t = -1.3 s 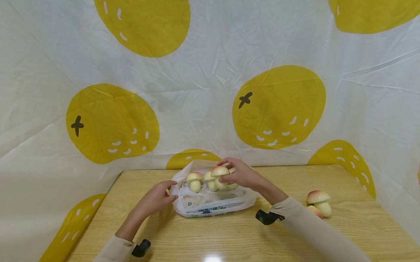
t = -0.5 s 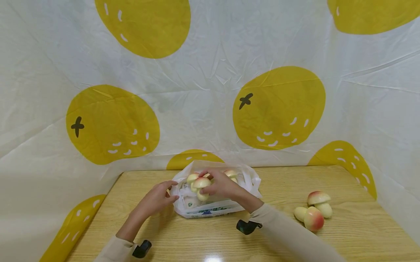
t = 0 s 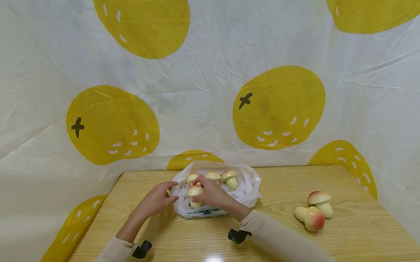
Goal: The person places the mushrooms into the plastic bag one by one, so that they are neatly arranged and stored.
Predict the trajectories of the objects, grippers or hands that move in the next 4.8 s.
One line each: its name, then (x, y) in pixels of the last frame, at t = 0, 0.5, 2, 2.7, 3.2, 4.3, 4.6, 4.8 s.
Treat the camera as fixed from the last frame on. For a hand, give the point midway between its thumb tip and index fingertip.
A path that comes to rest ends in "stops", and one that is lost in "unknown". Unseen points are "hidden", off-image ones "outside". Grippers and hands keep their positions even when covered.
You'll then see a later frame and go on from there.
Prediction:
cream mushroom with reddish cap: (310, 218) (310, 218) (310, 218) (310, 218) (310, 218) (297, 211) (294, 207) (293, 206)
right hand: (196, 194) (196, 197) (247, 186) (277, 192) (297, 199) (304, 209) (302, 205) (300, 204)

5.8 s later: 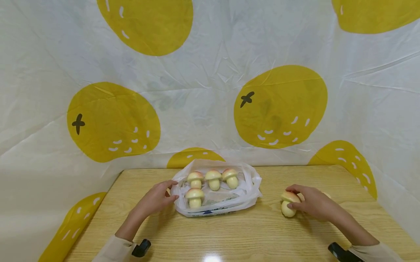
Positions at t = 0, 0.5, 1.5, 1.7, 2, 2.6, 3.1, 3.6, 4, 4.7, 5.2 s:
cream mushroom with reddish cap: (289, 203) (287, 204) (272, 188) (265, 182) (254, 178) (233, 176) (221, 185) (217, 192) (217, 196) stops
right hand: (292, 200) (287, 201) (272, 185) (266, 180) (255, 176) (236, 175) (222, 184) (219, 191) (219, 196) (221, 194) (220, 193)

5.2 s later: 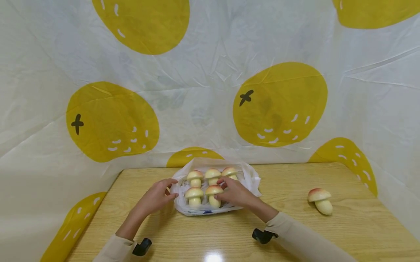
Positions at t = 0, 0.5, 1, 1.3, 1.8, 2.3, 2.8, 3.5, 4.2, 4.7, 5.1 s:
right hand: (219, 191) (219, 192) (225, 191) (230, 190) (253, 186) (289, 184) (309, 187) (322, 191) (322, 195) (321, 196) (319, 194)

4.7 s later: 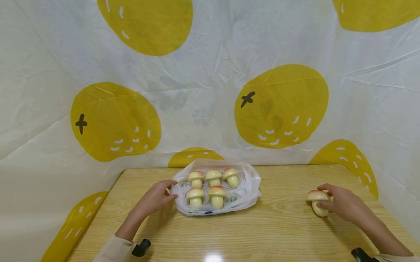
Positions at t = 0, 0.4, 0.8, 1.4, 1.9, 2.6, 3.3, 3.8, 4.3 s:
cream mushroom with reddish cap: (319, 202) (317, 201) (314, 199) (293, 183) (267, 173) (246, 175) (237, 185) (236, 191) (235, 192)
right hand: (322, 197) (319, 196) (316, 194) (294, 180) (269, 171) (247, 174) (239, 183) (240, 189) (241, 191)

